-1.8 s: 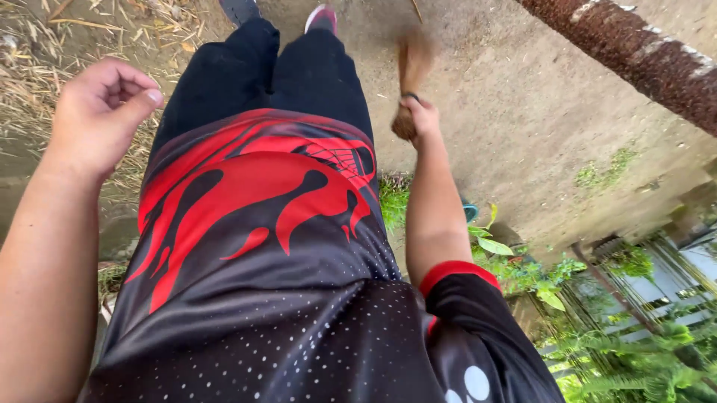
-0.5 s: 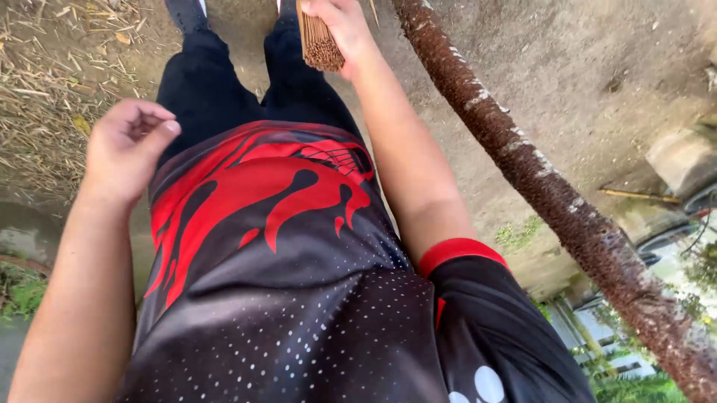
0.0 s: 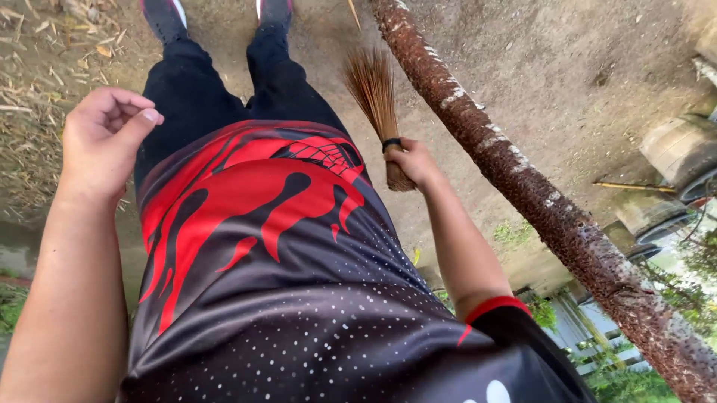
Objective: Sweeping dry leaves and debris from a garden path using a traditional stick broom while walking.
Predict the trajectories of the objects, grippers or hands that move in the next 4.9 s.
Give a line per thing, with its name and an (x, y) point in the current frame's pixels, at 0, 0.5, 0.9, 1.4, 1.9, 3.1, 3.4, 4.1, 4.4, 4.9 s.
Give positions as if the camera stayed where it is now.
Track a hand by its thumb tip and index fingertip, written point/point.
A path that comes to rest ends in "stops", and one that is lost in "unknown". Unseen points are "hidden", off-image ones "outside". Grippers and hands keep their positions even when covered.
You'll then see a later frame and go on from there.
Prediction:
brown stick broom: (381, 112) (393, 68) (460, 28) (526, 1) outside outside outside outside outside hidden
left hand: (153, 113)/(148, 105) (190, 85)/(184, 74) (144, 78)/(138, 69) outside outside (265, 35)/(251, 28) (220, 82)/(211, 76) (23, 124)/(10, 116) (31, 24)/(20, 16) outside
right hand: (387, 155)/(387, 152) (395, 122)/(407, 90) (476, 8)/(453, 5) (545, 15)/(515, 28) outside outside outside outside outside unknown

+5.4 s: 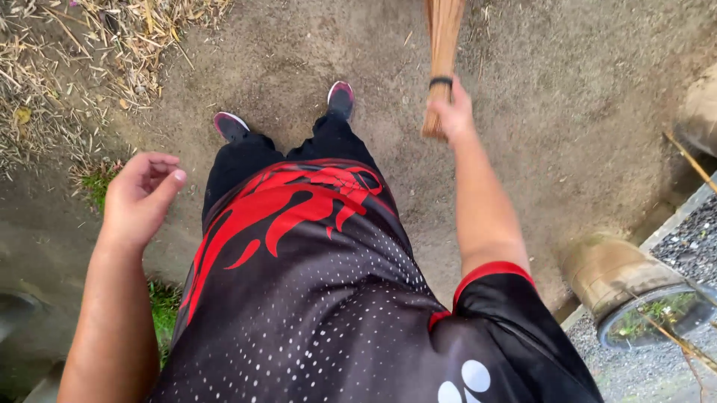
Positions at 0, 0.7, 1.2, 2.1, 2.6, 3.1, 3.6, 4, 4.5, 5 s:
brown stick broom: (444, 54) (403, 42) (455, 153) outside outside (546, 94) outside outside outside outside
left hand: (180, 175)/(178, 164) (187, 125)/(185, 116) outside outside outside outside outside outside outside outside
right hand: (430, 101)/(450, 73) (398, 60)/(390, 65) (410, 212)/(429, 204) outside outside (494, 134)/(501, 143) outside (570, 17)/(572, 41) outside (620, 22)/(616, 26)

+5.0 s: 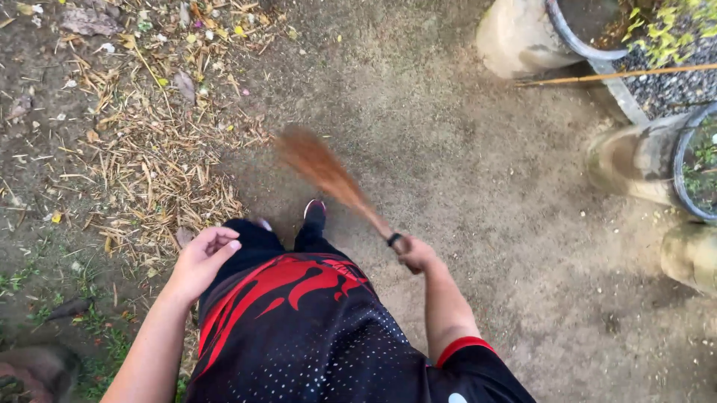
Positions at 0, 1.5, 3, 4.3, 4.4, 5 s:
brown stick broom: (345, 190) (394, 104) outside outside outside outside
left hand: (237, 244)/(238, 235) (96, 82)/(100, 77) outside outside outside outside
right hand: (396, 269)/(400, 250) (369, 135)/(378, 138) outside outside outside outside

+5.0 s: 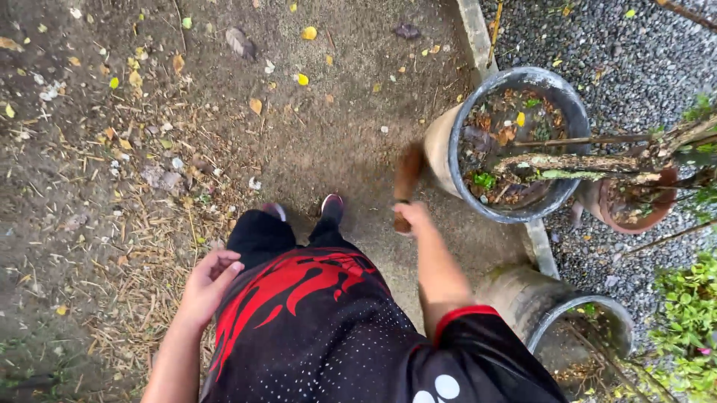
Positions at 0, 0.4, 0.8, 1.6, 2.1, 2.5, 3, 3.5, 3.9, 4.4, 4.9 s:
brown stick broom: (406, 185) (282, 131) (394, 86) (393, 38) (443, 38) (486, 40) (438, 12) (451, 42) (436, 45) (442, 6) (358, 9)
left hand: (237, 265)/(239, 256) (209, 211)/(211, 203) (180, 96)/(182, 88) (278, 60)/(275, 60) (293, 60)/(289, 56) (303, 53)/(299, 46) (308, 34)/(304, 35) (309, 31)/(306, 30) (308, 51)/(305, 48) (283, 96)/(279, 93) (261, 124)/(257, 121)
right hand: (388, 219)/(397, 214) (345, 183)/(347, 161) (396, 134)/(414, 126) (450, 82)/(444, 70) (464, 63)/(467, 72) (474, 47)/(479, 60) (475, 55)/(473, 55) (484, 71)/(478, 81) (431, 64)/(435, 68) (424, 34)/(431, 39) (412, 39)/(409, 30)

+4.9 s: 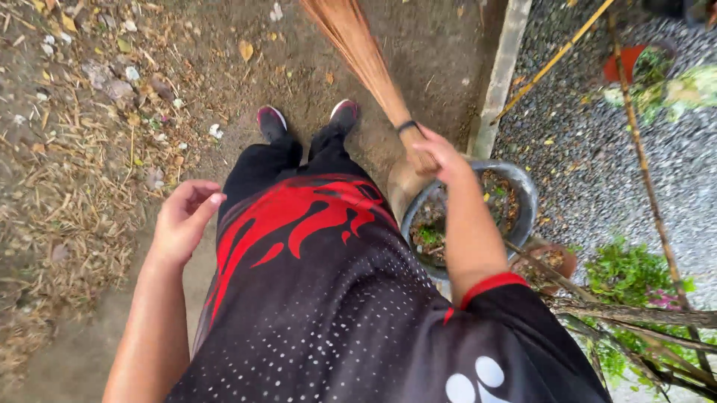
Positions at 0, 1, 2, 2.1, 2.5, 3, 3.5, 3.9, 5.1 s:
brown stick broom: (378, 81) (238, 25) (456, 32) outside outside outside (510, 10) (553, 27) (536, 8)
left hand: (218, 198)/(217, 187) (155, 162)/(162, 156) (221, 79)/(218, 73) (229, 82)/(229, 77) (231, 33)/(230, 25) (258, 33)/(258, 27) (278, 6)/outside (282, 11)/(279, 3) (283, 43)/(278, 35)
right hand: (412, 147)/(417, 125) (300, 124)/(296, 98) (436, 36)/(439, 41) (404, 34)/(410, 35) (517, 52)/(519, 44) (575, 34)/(566, 20) (513, 37)/(515, 45) (572, 72)/(582, 64) (534, 41)/(537, 44)

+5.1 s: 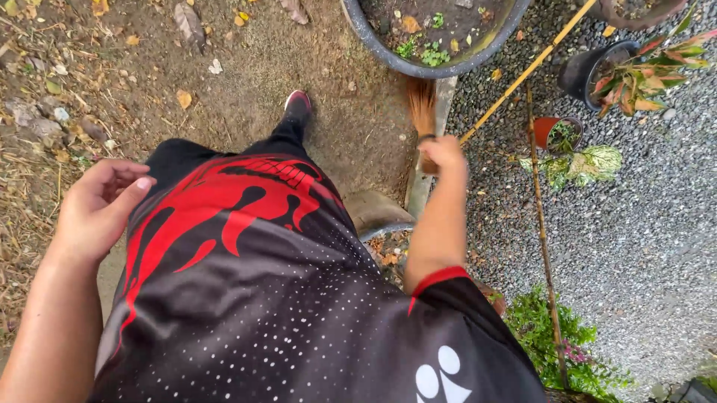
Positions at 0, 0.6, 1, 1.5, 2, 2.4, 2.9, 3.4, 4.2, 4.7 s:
brown stick broom: (423, 123) (389, 170) (254, 137) (329, 140) (85, 69) (139, 196) (193, 203) (197, 198) (193, 161) (152, 98)
black smartphone: outside outside outside outside outside outside outside outside (412, 31) (394, 69)
left hand: (147, 182)/(146, 172) (122, 200)/(121, 189) (90, 255)/(91, 247) (91, 253)/(94, 245) (204, 137)/(181, 71) (220, 181)/(207, 160) (227, 224)/(216, 223) (212, 209)/(200, 189) (199, 175)/(210, 153) (182, 126)/(170, 122)
right hand: (421, 152)/(426, 152) (386, 202)/(398, 199) (297, 194)/(306, 168) (320, 161)/(328, 158) (264, 111)/(243, 91) outside outside outside (420, 16)/(438, 36) (401, 54)/(400, 63)

